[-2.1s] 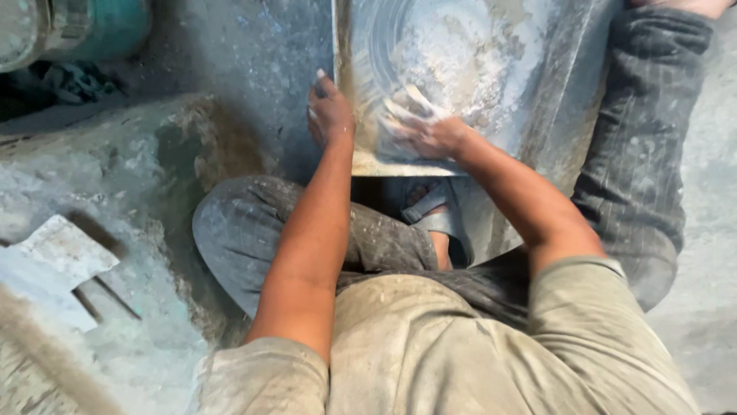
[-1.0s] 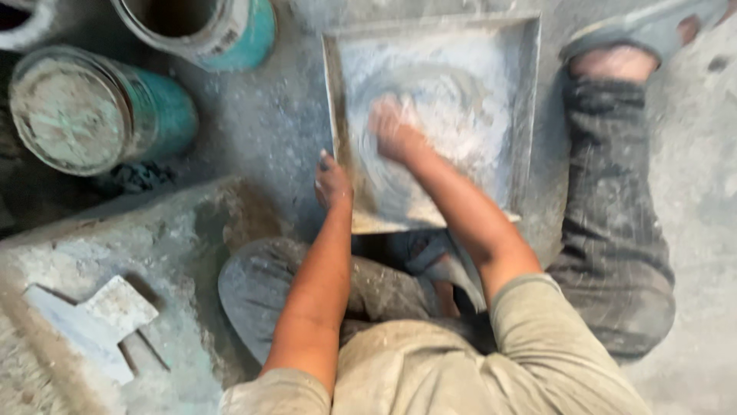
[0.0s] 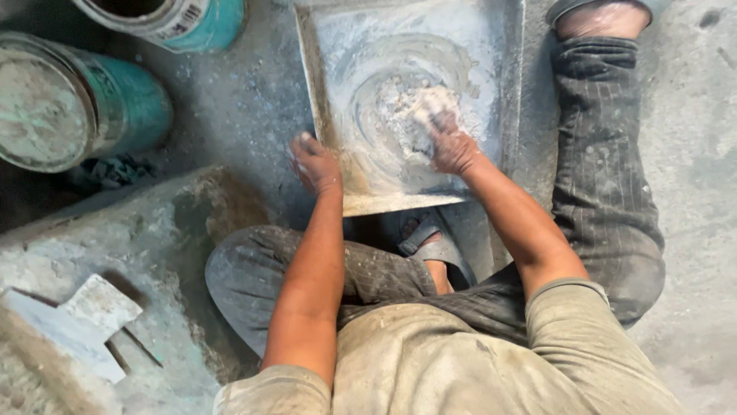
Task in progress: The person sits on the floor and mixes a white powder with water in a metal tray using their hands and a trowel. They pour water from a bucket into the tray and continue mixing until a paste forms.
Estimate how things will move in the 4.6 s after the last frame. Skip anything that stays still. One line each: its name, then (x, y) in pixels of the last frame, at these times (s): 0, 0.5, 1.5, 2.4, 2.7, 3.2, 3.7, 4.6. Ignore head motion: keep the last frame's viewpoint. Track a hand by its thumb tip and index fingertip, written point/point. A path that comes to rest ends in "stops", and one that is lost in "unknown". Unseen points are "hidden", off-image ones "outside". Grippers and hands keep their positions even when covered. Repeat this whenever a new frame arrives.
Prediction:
lump of white paste: (424, 108) (412, 100) (411, 109) (410, 133) (397, 119) (407, 116) (436, 112) (425, 112)
left hand: (311, 130)/(308, 131) (344, 104)/(340, 76) (330, 118)/(319, 120) (335, 127)/(324, 132) (334, 131)/(324, 137) (331, 129)/(320, 133) (331, 124)/(320, 133) (307, 113)/(315, 116)
right hand: (417, 146)/(408, 113) (393, 111)/(393, 82) (428, 116)/(426, 100) (356, 72)/(350, 68) (411, 50)/(406, 47) (457, 76)/(451, 58) (356, 74)/(371, 51) (328, 93)/(324, 72)

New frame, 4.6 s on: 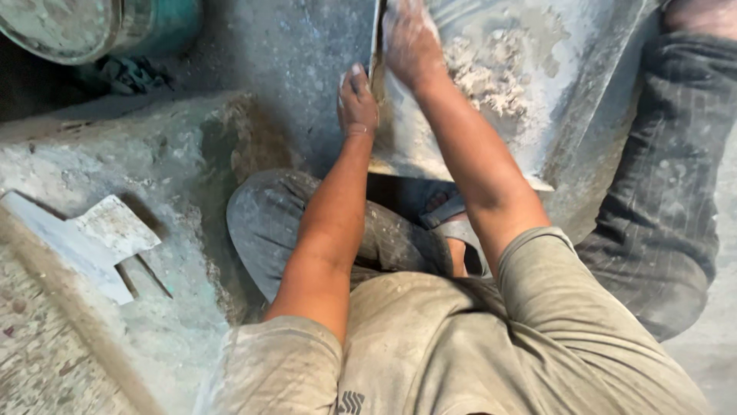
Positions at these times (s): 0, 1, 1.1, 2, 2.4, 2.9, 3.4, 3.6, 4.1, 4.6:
lump of white paste: (486, 76) (487, 87) (484, 91) (473, 82) (473, 75) (482, 75) (476, 80) (481, 73) (475, 81) (471, 34)
left hand: (358, 49)/(362, 53) (379, 59)/(367, 73) (379, 57)/(367, 70) (376, 67)/(363, 76) (379, 57)/(360, 64) (382, 57)/(363, 58) (381, 53)/(366, 63) (380, 57)/(361, 62) (376, 61)/(361, 68) (375, 62)/(356, 66)
right hand: (383, 29)/(383, 2) (515, 87)/(537, 66) (499, 106)/(511, 87) outside (534, 79)/(548, 59) (496, 162)/(526, 130) (465, 108)/(473, 90) (513, 76)/(521, 72) (450, 139)/(445, 93) (455, 20)/outside

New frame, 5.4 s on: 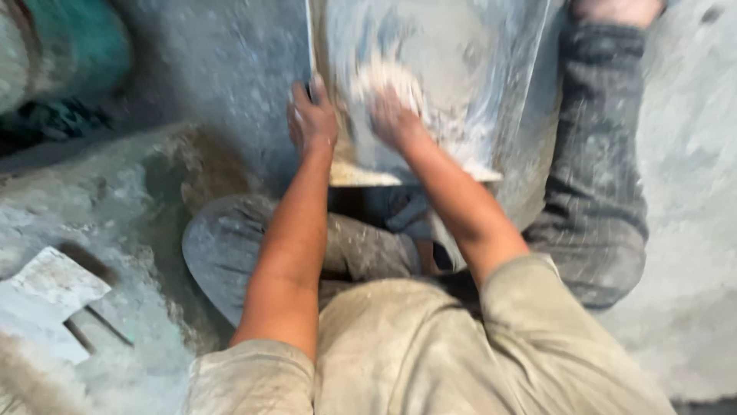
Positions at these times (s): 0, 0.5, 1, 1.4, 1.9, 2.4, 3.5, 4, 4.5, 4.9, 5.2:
lump of white paste: (386, 81) (416, 69) outside (415, 102) (420, 110) (426, 73) (427, 95) (420, 102) (425, 95) (437, 94) (435, 94)
left hand: (319, 76)/(305, 85) (325, 68)/(312, 79) (322, 77)/(311, 85) (312, 68)/(315, 72) (313, 68)/(307, 73) (314, 75)/(315, 81) (317, 78)/(318, 82) (315, 74)/(302, 68) (318, 79)/(321, 77) (319, 71)/(310, 75) (324, 75)/(305, 67)
right hand: (371, 67)/(368, 42) (418, 76)/(426, 73) outside (373, 154)/(370, 137) (467, 96)/(493, 76) (334, 43)/(334, 21) (450, 81)/(464, 71) (480, 94)/(490, 102) (470, 64)/(476, 42) (479, 126)/(481, 119) (465, 142)/(469, 143)

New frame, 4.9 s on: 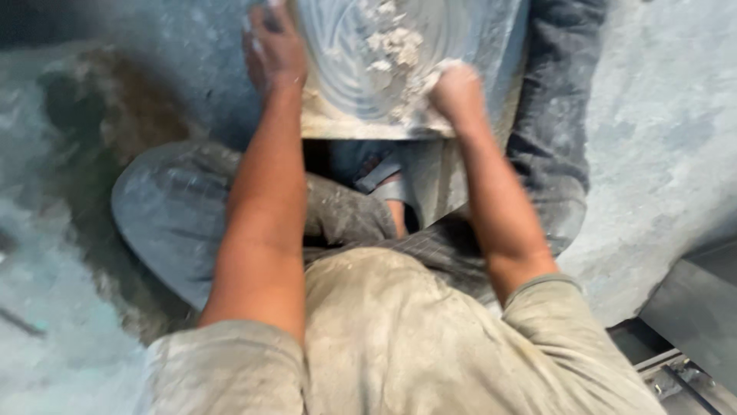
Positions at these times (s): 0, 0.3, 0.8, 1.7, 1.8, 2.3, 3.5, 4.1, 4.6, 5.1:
lump of white paste: (401, 48) (398, 49) (390, 57) (395, 38) (397, 27) outside hidden outside (387, 44) (369, 8)
left hand: outside/(261, 7) (283, 3)/outside (281, 12)/(267, 22) outside/(266, 11) stops
right hand: (442, 87)/(443, 81) (426, 104)/(429, 106) (363, 99)/(370, 96) (397, 12)/outside (394, 38)/(408, 18) outside unknown

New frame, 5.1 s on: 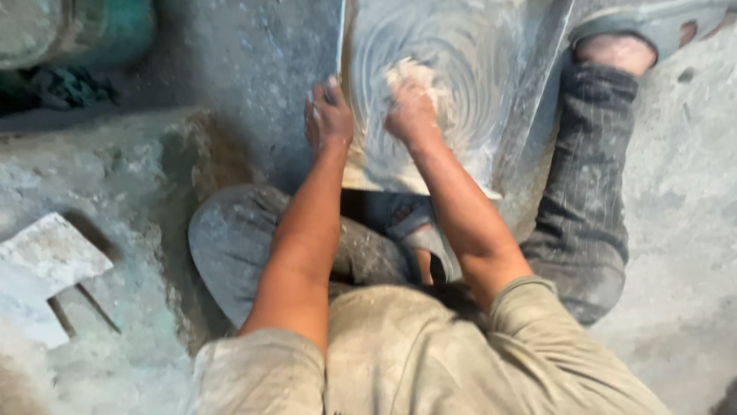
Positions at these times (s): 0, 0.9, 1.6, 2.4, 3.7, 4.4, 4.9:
lump of white paste: (415, 83) (437, 35) (410, 46) (445, 48) (403, 109) (411, 51) (411, 115)
right hand: (393, 110)/(384, 70) (396, 44)/(407, 6) (399, 69)/(404, 67) (422, 56)/(429, 43) (366, 130)/(360, 109) (388, 53)/(392, 44) (400, 129)/(404, 122)

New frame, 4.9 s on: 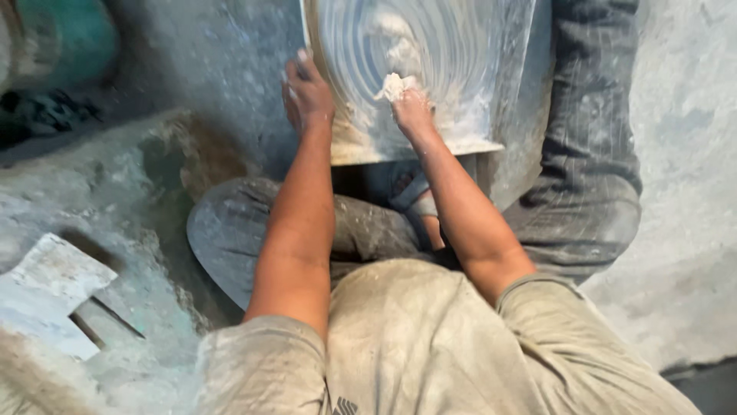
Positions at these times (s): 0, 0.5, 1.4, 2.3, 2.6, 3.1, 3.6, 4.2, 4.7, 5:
lump of white paste: (398, 76) outside (397, 9) (440, 41) (424, 48) (421, 61) (428, 57) (411, 21) (404, 49) (408, 49)
square metal scraper: (63, 270) (63, 270) (63, 270) (63, 270) (63, 270) (63, 270) (63, 270) (63, 270) (11, 233) hidden
left hand: (303, 48)/(300, 59) (304, 50)/(304, 59) (304, 47)/(305, 59) (311, 47)/(306, 55) (313, 54)/(310, 66) (310, 54)/(311, 66) (309, 48)/(308, 54) (198, 137)/(112, 94) (86, 161)/outside unknown
right hand: (388, 93)/(392, 86) outside (385, 9)/outside (441, 54)/(436, 44) outside (382, 128)/(386, 125) (427, 49)/(435, 33) (403, 29)/(407, 33) outside (406, 21)/(424, 10)

